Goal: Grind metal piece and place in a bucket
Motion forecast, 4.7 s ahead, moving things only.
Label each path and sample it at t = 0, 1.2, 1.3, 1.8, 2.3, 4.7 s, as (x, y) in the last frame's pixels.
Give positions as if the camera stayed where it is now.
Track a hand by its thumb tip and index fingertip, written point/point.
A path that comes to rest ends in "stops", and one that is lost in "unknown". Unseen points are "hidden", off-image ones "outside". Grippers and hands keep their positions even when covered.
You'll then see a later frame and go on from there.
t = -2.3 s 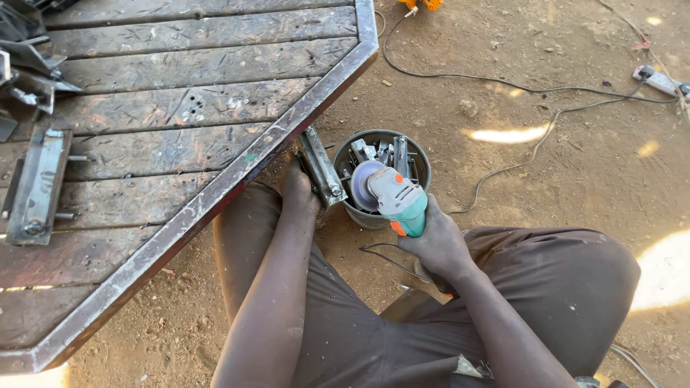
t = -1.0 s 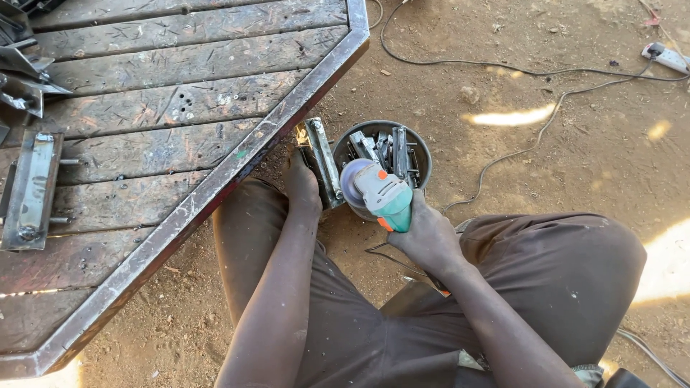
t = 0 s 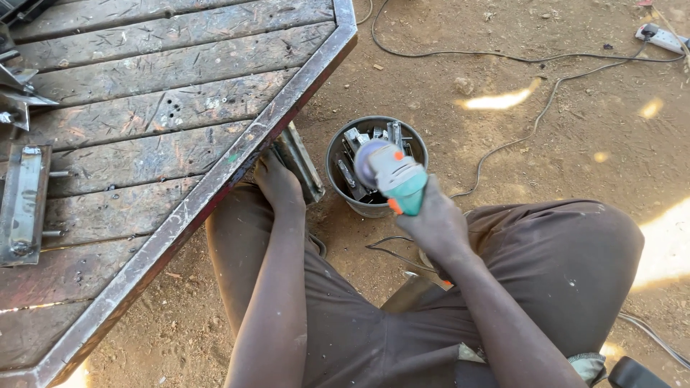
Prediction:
teal angle grinder: (405, 194) (409, 210) (410, 209) (536, 173) (556, 183) hidden
welded steel bracket: (299, 164) (326, 135) (327, 135) (325, 159) (332, 164) (365, 155)
left hand: (275, 148)/(275, 156) (314, 138)/(321, 129) (316, 135)/(321, 126) (301, 137)/(303, 142) (313, 126)/(314, 131) (462, 257)/(470, 246)
right hand: (404, 220)/(421, 192) (399, 216)/(397, 188) (398, 218)/(397, 189) (514, 177)/(527, 168) (575, 159)/(560, 153) unknown

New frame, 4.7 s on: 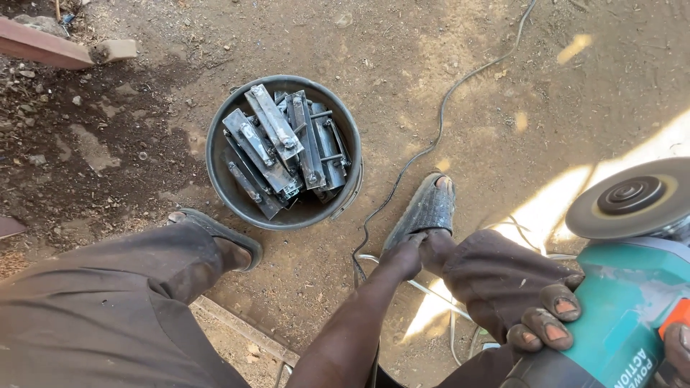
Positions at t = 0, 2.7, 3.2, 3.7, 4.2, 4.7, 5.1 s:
teal angle grinder: hidden hidden hidden (520, 334) (371, 337) (426, 262) (389, 275)
left hand: (412, 259)/(423, 236) (408, 251)/(424, 242) (414, 243)/(412, 249) (388, 220)/(382, 222) (197, 354)/(211, 350) outside outside

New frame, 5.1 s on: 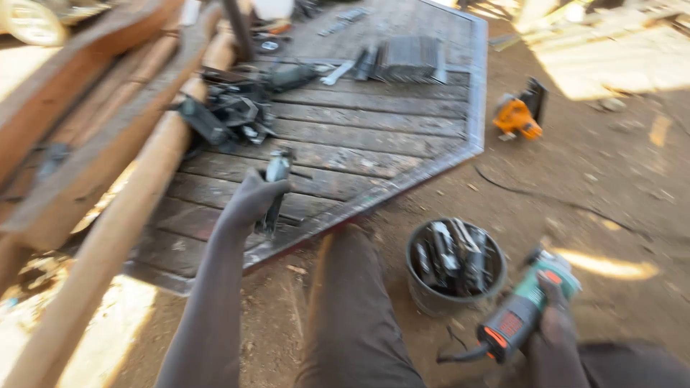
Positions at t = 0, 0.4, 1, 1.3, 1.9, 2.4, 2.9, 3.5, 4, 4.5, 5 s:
teal angle grinder: (528, 302) (523, 310) (465, 281) (462, 278) (472, 282) (469, 276) (471, 258) (480, 258) (475, 258) (487, 264) (478, 260)
welded steel bracket: (276, 191) (426, 256) (420, 224) (423, 229) (426, 238) (416, 251) (416, 234) (420, 236) (416, 238) (424, 206) (425, 209)
left hand: (294, 192)/(275, 182) (431, 226)/(427, 237) (415, 200)/(418, 220) (420, 209)/(428, 224) (421, 221)/(425, 230) (409, 239)/(415, 245) (415, 214)/(421, 222) (411, 216)/(414, 227) (401, 224)/(407, 228) (410, 184)/(411, 196) (412, 183)/(408, 191)
right hand: (530, 275)/(527, 279) (518, 284)/(522, 288) (443, 281)/(461, 271) (443, 281)/(461, 270) (453, 285)/(469, 276) (449, 285)/(474, 270) (458, 278)/(483, 248) (469, 276)/(483, 250) (467, 279)/(486, 249) (473, 277)/(488, 263) (468, 275)/(482, 263)

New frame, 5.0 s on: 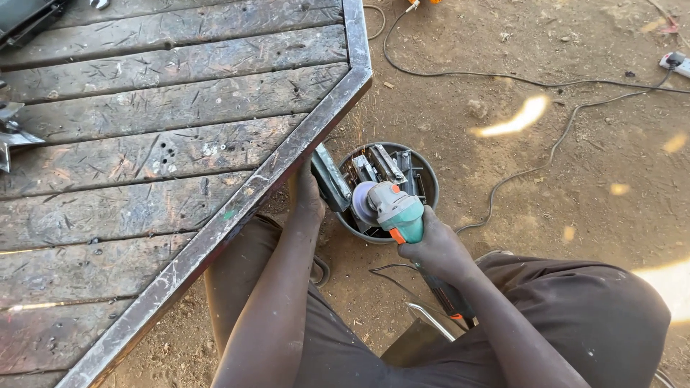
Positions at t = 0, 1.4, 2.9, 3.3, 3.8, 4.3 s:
teal angle grinder: (408, 226) (407, 223) (443, 203) (447, 203) (450, 215) (435, 203)
welded steel bracket: (331, 179) (324, 180) (356, 215) (361, 213) (358, 184) (382, 203)
left hand: (307, 143)/(308, 151) (310, 153)/(321, 160) (362, 176)/(362, 200) (364, 171)/(363, 197) (334, 160)/(357, 172) (356, 157)/(400, 181)
right hand: (400, 252)/(413, 224) (408, 253)/(421, 214) (433, 227)/(456, 203) (437, 227)/(460, 202) (433, 227)/(454, 205) (426, 230)/(449, 212)

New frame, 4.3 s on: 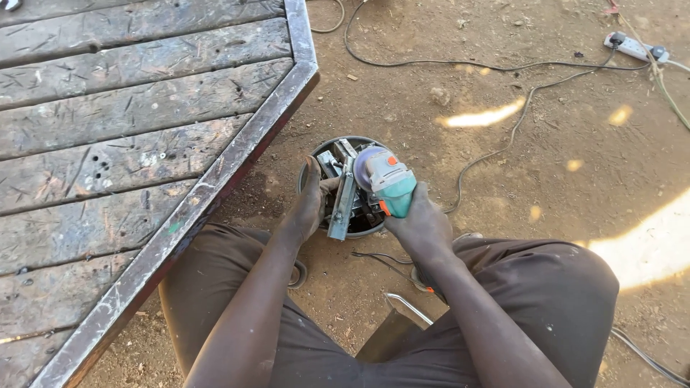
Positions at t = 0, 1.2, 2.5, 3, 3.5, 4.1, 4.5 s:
teal angle grinder: (396, 194) (406, 188) (432, 203) (425, 200) (420, 209) (434, 211) (399, 219)
welded steel bracket: (343, 198) (341, 210) (323, 218) (80, 206) (92, 233) (326, 253) (327, 240)
left hand: (310, 153)/(361, 174) (311, 167)/(356, 194) (323, 200)/(296, 189) (51, 174)/(52, 197) (132, 259)/(84, 194) (339, 231)/(323, 224) (305, 209)/(326, 220)
right hand: (388, 222)/(411, 201) (400, 216)/(420, 195) (410, 206)/(437, 185) (405, 207)/(428, 189) (404, 211)/(414, 193) (416, 221)/(440, 195) (390, 246)/(413, 218)

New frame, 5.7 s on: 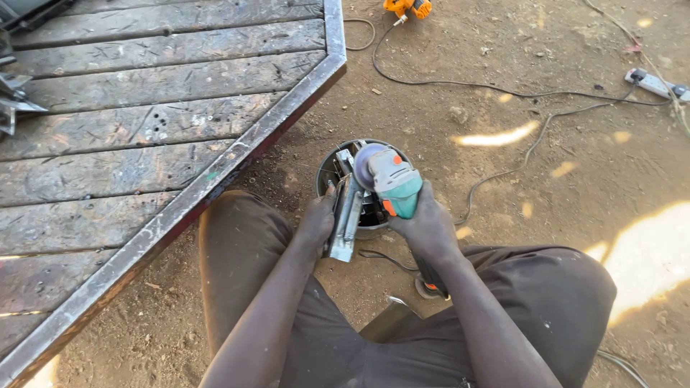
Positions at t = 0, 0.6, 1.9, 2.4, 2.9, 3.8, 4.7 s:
teal angle grinder: (399, 196) (393, 199) (396, 196) (381, 215) (380, 222) (388, 243) (410, 215)
welded steel bracket: (346, 219) (338, 227) (336, 212) (320, 201) (312, 190) (301, 173) (320, 198)
left hand: (334, 190)/(346, 209) (335, 192)/(342, 210) (323, 181)/(335, 199) (307, 170)/(320, 178) (292, 168)/(308, 175) (269, 155)/(282, 144) (302, 160)/(311, 169)
right hand: (388, 220)/(413, 197) (391, 232)/(411, 196) (387, 227)/(408, 201) (384, 248)/(397, 212) (384, 255)/(393, 217) (380, 257)/(377, 223) (396, 237)/(410, 204)

